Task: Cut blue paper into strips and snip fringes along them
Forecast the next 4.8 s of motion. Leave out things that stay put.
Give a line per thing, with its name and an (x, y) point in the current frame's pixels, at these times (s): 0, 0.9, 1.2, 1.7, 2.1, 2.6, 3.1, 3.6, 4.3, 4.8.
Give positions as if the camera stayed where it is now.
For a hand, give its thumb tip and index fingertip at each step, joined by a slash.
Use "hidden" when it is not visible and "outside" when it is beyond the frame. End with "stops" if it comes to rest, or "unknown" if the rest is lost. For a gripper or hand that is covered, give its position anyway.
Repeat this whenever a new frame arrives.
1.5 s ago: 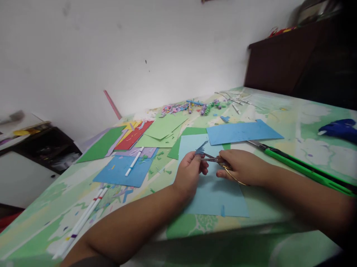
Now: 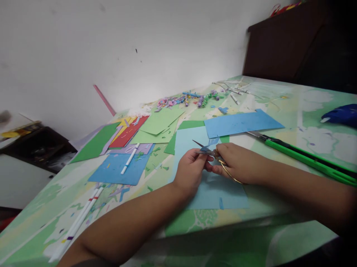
left hand: (208, 151)/(209, 155) (208, 154)/(209, 161) (207, 155)/(208, 164) (205, 155)/(207, 163) (203, 155)/(206, 158) (203, 152)/(205, 156) (205, 154)/(207, 158) (200, 158)/(205, 157) (202, 157)/(207, 161) (203, 155)/(206, 160)

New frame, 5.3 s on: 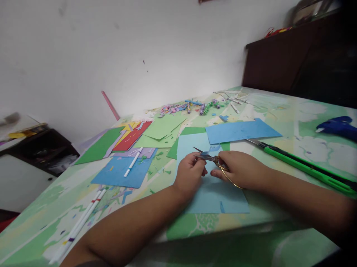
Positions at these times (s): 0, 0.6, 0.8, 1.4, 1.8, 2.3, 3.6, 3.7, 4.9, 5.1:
gold-handled scissors: (215, 159) (215, 160) (215, 160) (216, 160) (217, 161) (238, 136) (232, 147) (232, 145) (223, 157) (222, 157)
small fringed blue paper strip: (204, 155) (205, 155) (205, 155) (204, 155) (205, 157) (202, 154) (211, 156) (212, 157) (208, 151) (209, 150)
left hand: (204, 157)/(206, 162) (206, 157)/(208, 163) (206, 158)/(208, 163) (205, 158)/(206, 164) (203, 160)/(206, 164) (195, 158)/(195, 165) (213, 159)/(212, 154) (215, 161)/(213, 151) (210, 151)/(212, 153) (211, 153)/(212, 152)
right hand: (212, 171)/(223, 168) (211, 172)/(218, 167) (212, 172)/(219, 167) (213, 170)/(222, 166) (214, 172)/(223, 164) (224, 149)/(229, 146) (218, 156)/(223, 156) (217, 157)/(223, 156) (218, 169)/(227, 166) (217, 169)/(226, 165)

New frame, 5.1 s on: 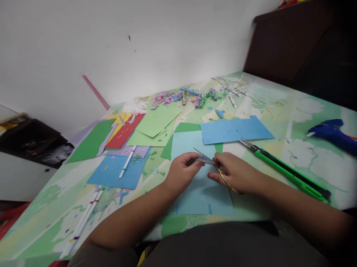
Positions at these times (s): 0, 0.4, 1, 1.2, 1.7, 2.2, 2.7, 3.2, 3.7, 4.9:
gold-handled scissors: (214, 162) (213, 165) (212, 167) (212, 166) (212, 167) (212, 167) (211, 167) (210, 168) (210, 168) (212, 164)
small fringed blue paper strip: (201, 159) (200, 161) (200, 162) (200, 162) (198, 163) (198, 162) (197, 162) (198, 164) (197, 165) (192, 161)
left hand: (203, 161)/(205, 160) (203, 163)/(206, 166) (203, 164)/(206, 167) (203, 164)/(206, 168) (200, 165)/(205, 169) (199, 166)/(203, 169) (199, 165)/(203, 169) (200, 163)/(203, 168) (200, 165)/(203, 169) (193, 157)/(193, 158)
right hand: (208, 175)/(217, 170) (206, 177)/(215, 172) (207, 180)/(214, 173) (206, 179)/(214, 173) (207, 177)/(214, 172) (205, 179)/(214, 172) (206, 180)/(215, 172) (205, 181)/(213, 174) (204, 181)/(211, 172) (207, 180)/(216, 170)

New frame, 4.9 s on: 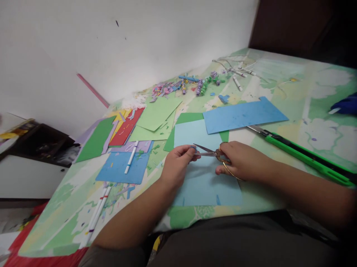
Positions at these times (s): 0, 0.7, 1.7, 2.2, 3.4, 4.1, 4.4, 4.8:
gold-handled scissors: (218, 154) (225, 145) (260, 110) (259, 107) (254, 116) (250, 119) (252, 119) (246, 124)
small fringed blue paper strip: (196, 153) hidden hidden (223, 89) (237, 80) (241, 85) (243, 95) (240, 92)
left hand: (196, 148)/(197, 149) (192, 151)/(194, 157) unknown
right hand: (214, 171)/(223, 160) (218, 157)/(233, 157) (251, 108)/(244, 121) (251, 105)/(243, 120) (240, 118)/(244, 126) (236, 120)/(239, 127) (237, 120)/(237, 128) (233, 127)/(236, 133)

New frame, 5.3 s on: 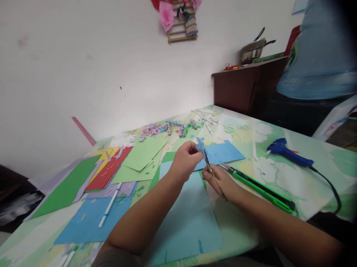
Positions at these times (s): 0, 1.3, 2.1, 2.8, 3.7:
gold-handled scissors: (209, 167) (224, 155) (237, 159) (227, 159) (223, 161)
small fringed blue paper strip: (200, 148) (208, 168) (208, 163) (204, 168) (201, 171)
left hand: (202, 155)/(200, 153) (205, 171)/(206, 163) (206, 163)/(204, 161) (200, 166)/(203, 165) (200, 165)/(200, 171)
right hand: (201, 171)/(206, 177) (208, 166)/(215, 166) (213, 164)/(223, 167) (208, 169)/(217, 170) (206, 170)/(213, 171)

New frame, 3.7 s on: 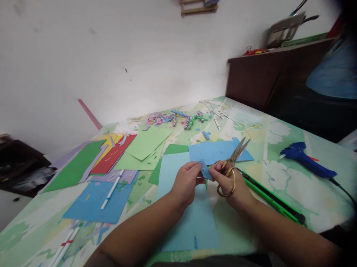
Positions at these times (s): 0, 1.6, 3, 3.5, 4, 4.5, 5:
gold-handled scissors: (230, 163) (233, 159) (186, 147) (226, 128) (312, 149) (243, 149) (233, 153)
small fringed blue paper strip: (205, 171) (206, 135) stops
notched blue paper sheet: (218, 152) (218, 152) (218, 152) (218, 152) (215, 152) (181, 178) (186, 194)
left hand: (204, 165)/(204, 170) (119, 119)/(132, 124) (15, 120)/(63, 90) (180, 110)/(181, 115) (203, 146)/(200, 143) (165, 159)/(171, 159) (214, 177)/(207, 170)
right hand: (210, 170)/(218, 172) (221, 160)/(221, 168) (166, 155)/(173, 154) (215, 130)/(223, 137) (288, 148)/(292, 161) (221, 162)/(228, 154) (209, 164)/(219, 160)

